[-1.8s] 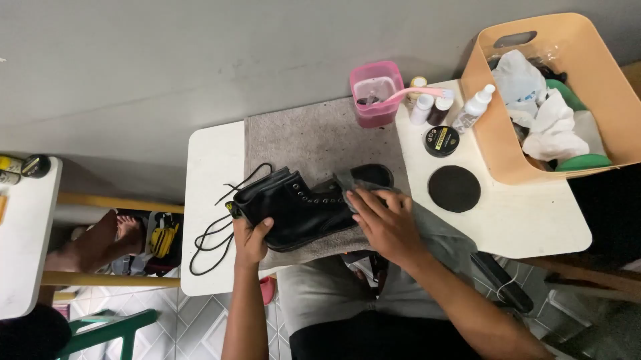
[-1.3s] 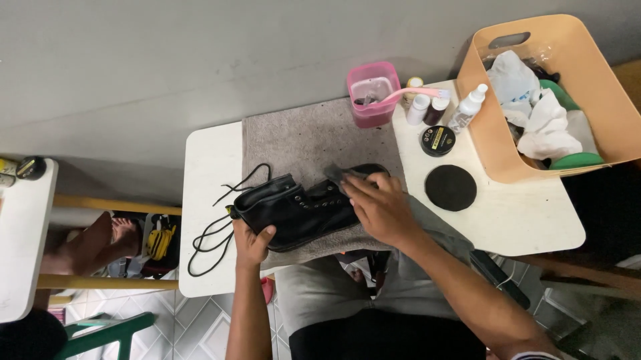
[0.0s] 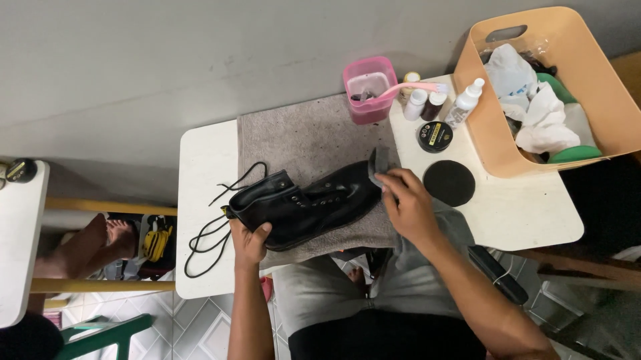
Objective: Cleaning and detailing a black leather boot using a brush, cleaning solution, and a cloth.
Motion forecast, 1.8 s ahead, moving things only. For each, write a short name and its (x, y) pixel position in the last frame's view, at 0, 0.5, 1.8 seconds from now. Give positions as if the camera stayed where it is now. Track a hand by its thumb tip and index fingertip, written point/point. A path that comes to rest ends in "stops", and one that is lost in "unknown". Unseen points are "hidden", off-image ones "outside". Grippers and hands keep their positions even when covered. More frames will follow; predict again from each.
grey cloth: (436, 222) (429, 229) (382, 259)
left hand: (269, 222)/(269, 206) (267, 219)/(269, 198) (296, 242)/(264, 206)
right hand: (388, 185)/(375, 175) (370, 208)/(365, 207) (293, 246)/(281, 244)

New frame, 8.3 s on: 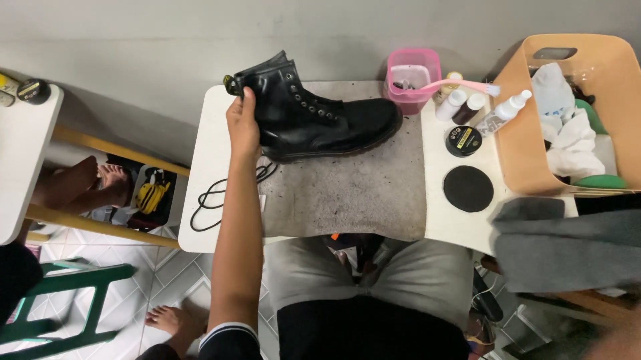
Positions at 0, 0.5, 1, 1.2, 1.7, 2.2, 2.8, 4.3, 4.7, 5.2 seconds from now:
black leather boot: (306, 120) (311, 125) (300, 128) (306, 132) (295, 143) (306, 152) (302, 147) (312, 147) (304, 150) (314, 148)
left hand: (248, 87)/(261, 98) (291, 126)/(279, 120) (274, 139)/(268, 137) (277, 144)/(267, 134) (267, 167)/(278, 156) (285, 199)/(294, 181) (266, 166)/(258, 156) (278, 177)/(247, 146) (259, 117)/(254, 123) (280, 109)/(278, 119)

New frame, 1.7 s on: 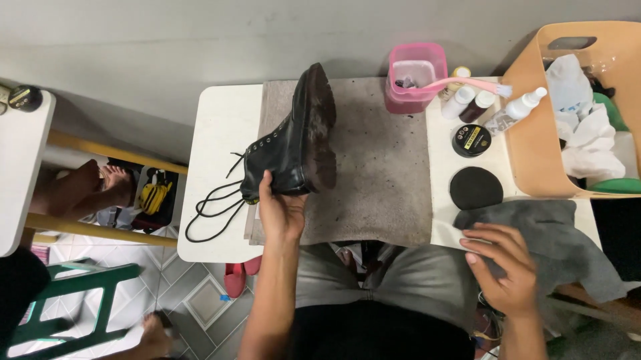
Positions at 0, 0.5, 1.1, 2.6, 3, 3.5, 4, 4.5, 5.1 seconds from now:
black leather boot: (295, 145) (308, 154) (302, 151) (313, 150) (306, 150) (316, 150) (316, 154) (324, 141) (283, 128)
clear toothbrush: hidden hidden hidden (435, 92) (435, 82) (433, 85) (431, 88) (423, 84) (423, 88)
left hand: (267, 171)/(278, 159) (287, 204)/(296, 185) (265, 173)/(257, 161) (279, 182)/(245, 151) (258, 118)/(253, 123) (278, 110)/(277, 120) (343, 115)/(316, 89) (350, 101)/(334, 77) (255, 82)/(269, 72)
right hand: (467, 252)/(461, 244) (380, 262)/(370, 217) (426, 243)/(419, 233) (443, 101)/(441, 93) (448, 98)/(445, 92) (446, 97)/(446, 92) (443, 97)/(445, 94) (433, 100)/(441, 108) (441, 99)/(451, 108)

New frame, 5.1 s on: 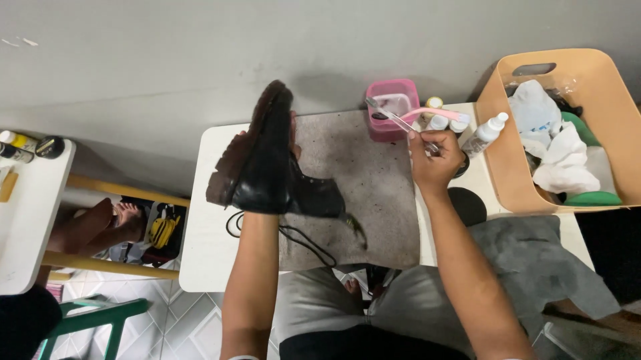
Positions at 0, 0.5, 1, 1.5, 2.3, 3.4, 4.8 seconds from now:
black leather boot: (272, 165) (226, 140) (289, 186) (292, 212) (313, 181) (320, 181) (320, 181)
clear toothbrush: (399, 122) (403, 118) (404, 122) (410, 126) (412, 135) (389, 155) (387, 155)
left hand: (245, 127)/(259, 117) (195, 164)/(194, 141) (289, 226)/(272, 209) (269, 294)/(267, 278) (314, 254)/(293, 213) (264, 139)/(278, 143) (290, 151)/(289, 133)
right hand: (416, 131)/(426, 139) (418, 131)/(426, 142) (419, 133)/(428, 143) (413, 126)/(421, 136) (424, 139)/(431, 150) (405, 163)/(402, 167) (405, 165)/(399, 164)

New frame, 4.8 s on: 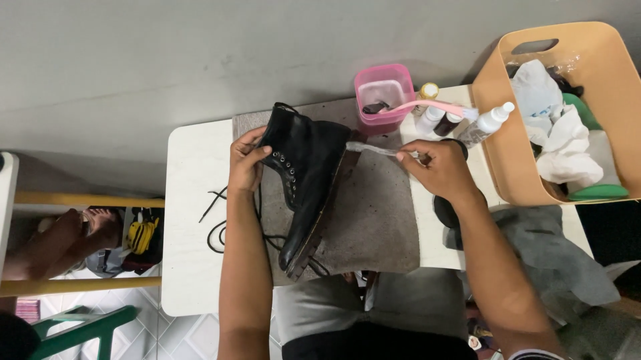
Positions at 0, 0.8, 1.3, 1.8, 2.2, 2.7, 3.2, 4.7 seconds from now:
clear toothbrush: (383, 151) (388, 150) (402, 124) (391, 112) stops
white spray bottle: (486, 125) (486, 125) (486, 125) (486, 125) (488, 120) (413, 186) (390, 192) (380, 188)
right hand: (402, 160)/(395, 159) (405, 159)/(399, 159) (416, 138)/(416, 132) (470, 133)/(481, 137) (476, 120)/(503, 115) (421, 173)/(416, 143) (384, 168)/(371, 144) (383, 161)/(380, 143)

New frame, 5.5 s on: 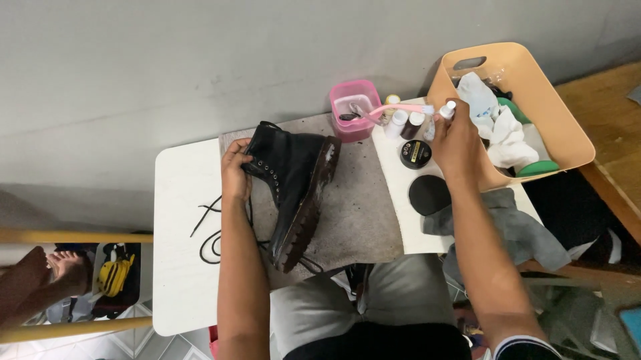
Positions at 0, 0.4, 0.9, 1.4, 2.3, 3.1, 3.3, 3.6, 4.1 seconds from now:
clear toothbrush: (365, 115) (365, 115) (376, 123) (362, 158) (359, 168) (360, 167) (361, 164) (360, 167) (365, 157)
right hand: (439, 116)/(453, 102) (375, 129)/(385, 108) (386, 131)/(385, 123) (379, 159)/(372, 155) (377, 164)/(371, 159) stops

